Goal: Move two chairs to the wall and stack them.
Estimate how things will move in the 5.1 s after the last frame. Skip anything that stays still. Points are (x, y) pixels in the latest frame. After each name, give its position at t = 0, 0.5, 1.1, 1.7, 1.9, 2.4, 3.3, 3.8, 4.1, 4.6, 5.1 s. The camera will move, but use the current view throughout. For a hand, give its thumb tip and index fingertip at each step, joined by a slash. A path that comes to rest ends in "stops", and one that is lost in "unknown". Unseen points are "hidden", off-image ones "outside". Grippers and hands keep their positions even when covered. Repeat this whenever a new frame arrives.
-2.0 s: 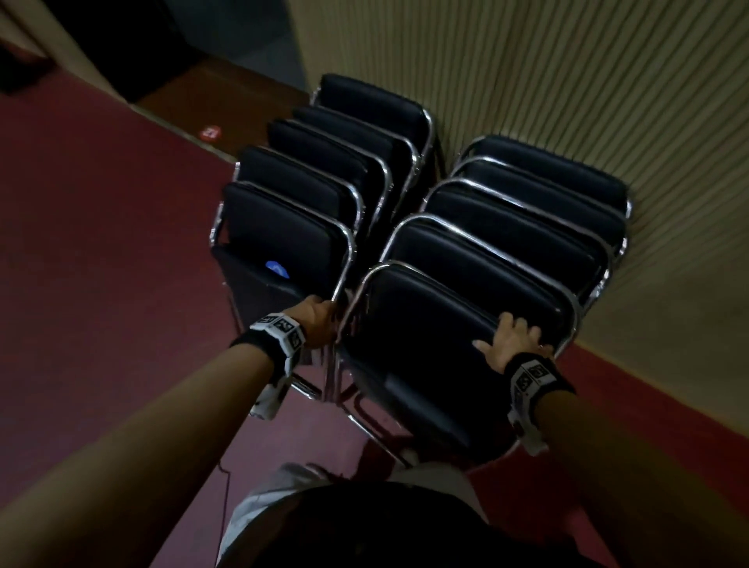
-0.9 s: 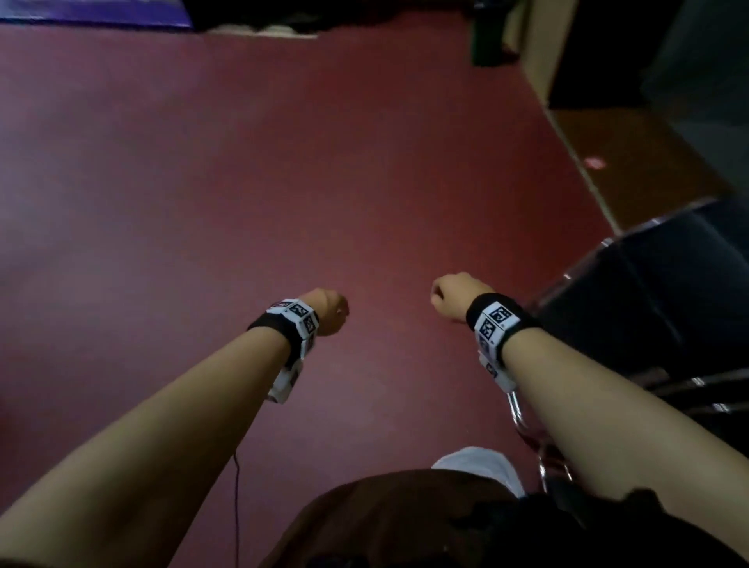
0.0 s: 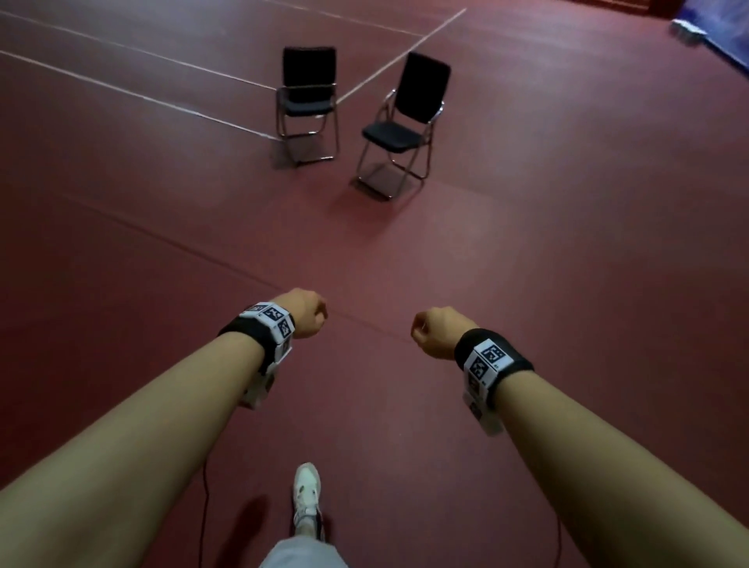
left hand: (318, 314)/(324, 318) (335, 211)/(338, 219) (386, 137)/(388, 145) (386, 100)/(386, 107) (391, 91)/(392, 98) (412, 76)/(411, 82) (440, 64)/(439, 65) (432, 54)/(431, 53) (423, 55)/(421, 60) (427, 56)/(413, 62) (429, 65)/(418, 66)
right hand: (417, 330)/(414, 339) (398, 227)/(396, 236) (435, 138)/(433, 147) (429, 101)/(428, 109) (431, 96)/(430, 104) (450, 85)/(449, 92) (476, 80)/(474, 85) (459, 67)/(458, 71) (437, 65)/(441, 65) (433, 70)/(432, 72) (434, 69)/(430, 73)

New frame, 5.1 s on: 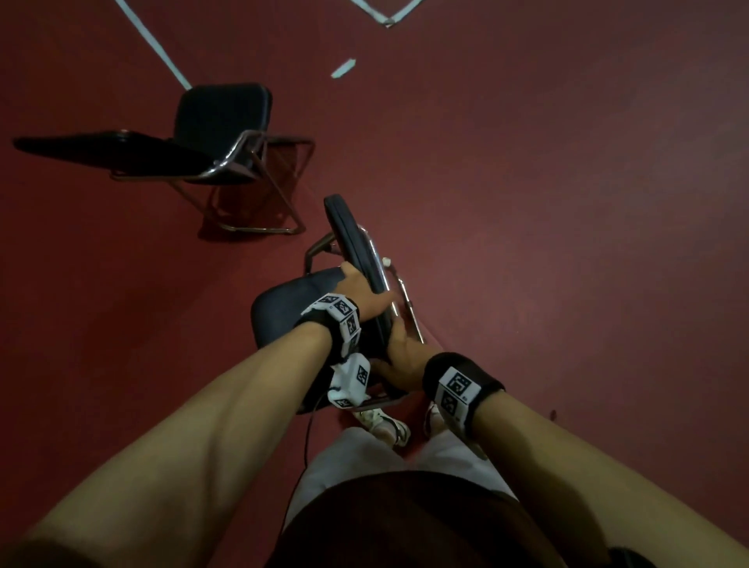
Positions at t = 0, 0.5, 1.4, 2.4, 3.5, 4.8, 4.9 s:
black folding chair with chrome frame: (345, 314) (338, 327) (350, 333) (346, 339) (286, 384) (181, 473) (174, 479)
left hand: (389, 291)/(352, 272) (309, 316)/(279, 294) (229, 354)/(211, 340) (261, 380)/(229, 369) (163, 535)/(143, 535) outside outside
right hand: (364, 359)/(395, 309) (331, 397)/(333, 337) (382, 312)/(403, 307) (361, 350)/(367, 352) (211, 498)/(226, 489) outside outside

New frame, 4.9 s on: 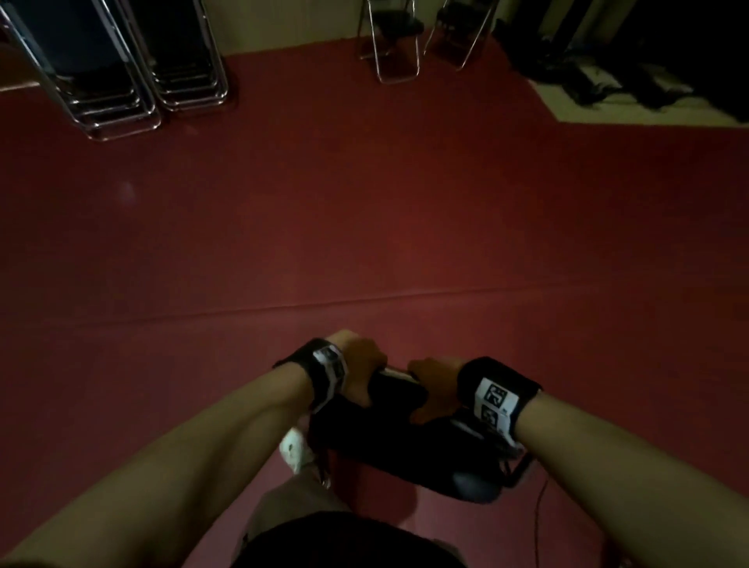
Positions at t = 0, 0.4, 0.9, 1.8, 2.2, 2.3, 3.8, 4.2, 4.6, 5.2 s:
black folding chair with chrome frame: (404, 445) (315, 346) (216, 260) (54, 109) (28, 63) (33, 59) outside outside stops
left hand: (373, 403)/(365, 380) (299, 319)/(300, 302) (192, 254)/(205, 239) (42, 100)/(53, 100) (11, 53)/(31, 60) (21, 53)/(38, 60) outside outside outside outside
right hand: (409, 417)/(414, 387) (344, 328)/(352, 314) (228, 241)/(222, 233) (65, 91)/(74, 94) (36, 50)/(51, 54) (37, 43)/(49, 48) outside outside outside outside

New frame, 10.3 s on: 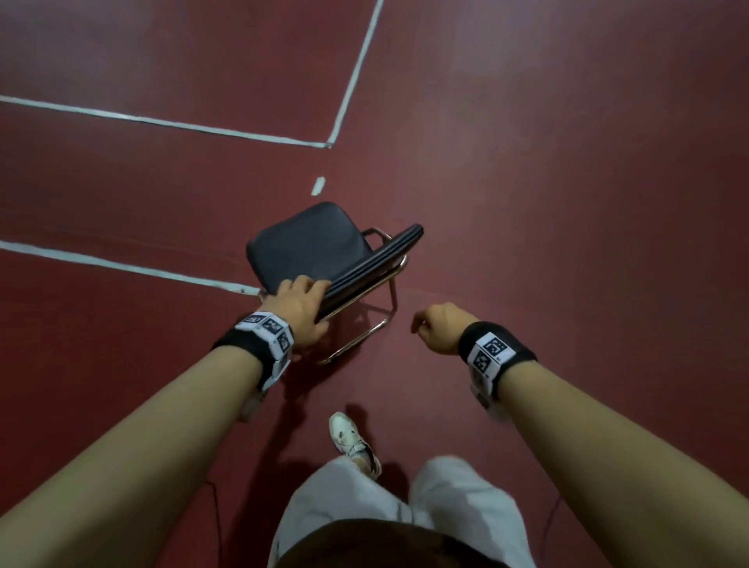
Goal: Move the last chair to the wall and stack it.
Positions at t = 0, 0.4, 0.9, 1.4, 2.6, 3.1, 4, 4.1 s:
black folding chair with chrome frame: (334, 269) (336, 267) (329, 259) (329, 263) (328, 262) (347, 297) (480, 470) (490, 505)
left hand: (328, 322)/(326, 281) (342, 298)/(343, 254) (302, 239)/(309, 214) (296, 231)/(302, 214) (279, 224)/(292, 210) (314, 265)/(322, 252) (507, 426)/(501, 423) (534, 471)/(565, 467)
right hand: (425, 322)/(412, 329) (385, 296)/(380, 303) (364, 278)/(369, 281) (356, 277)/(356, 288) (345, 259)/(334, 269) (364, 270)/(352, 278) (568, 511)/(555, 529) outside

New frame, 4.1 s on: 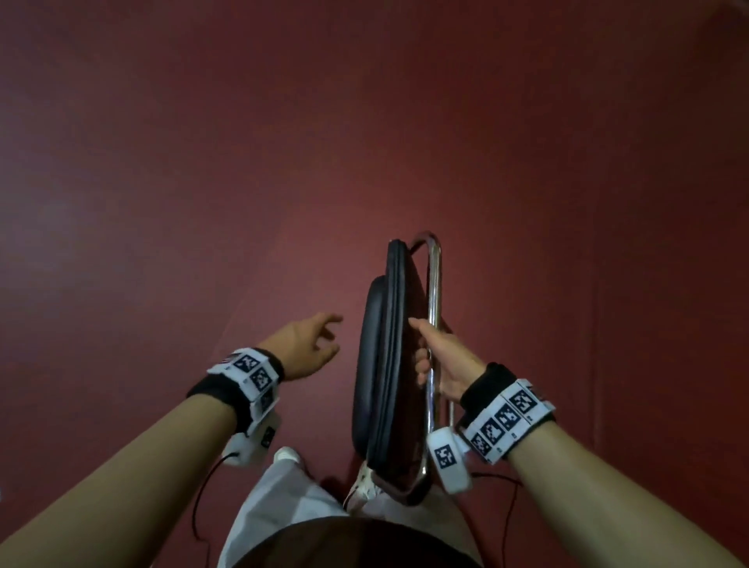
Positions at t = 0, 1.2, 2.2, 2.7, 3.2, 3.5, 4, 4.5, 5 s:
black folding chair with chrome frame: (394, 363) (682, 346) outside outside outside outside outside outside outside
left hand: (341, 346)/(346, 317) (724, 319)/(653, 315) outside outside outside outside outside outside outside
right hand: (410, 323)/(416, 341) (710, 335)/(683, 386) outside outside outside outside outside outside outside

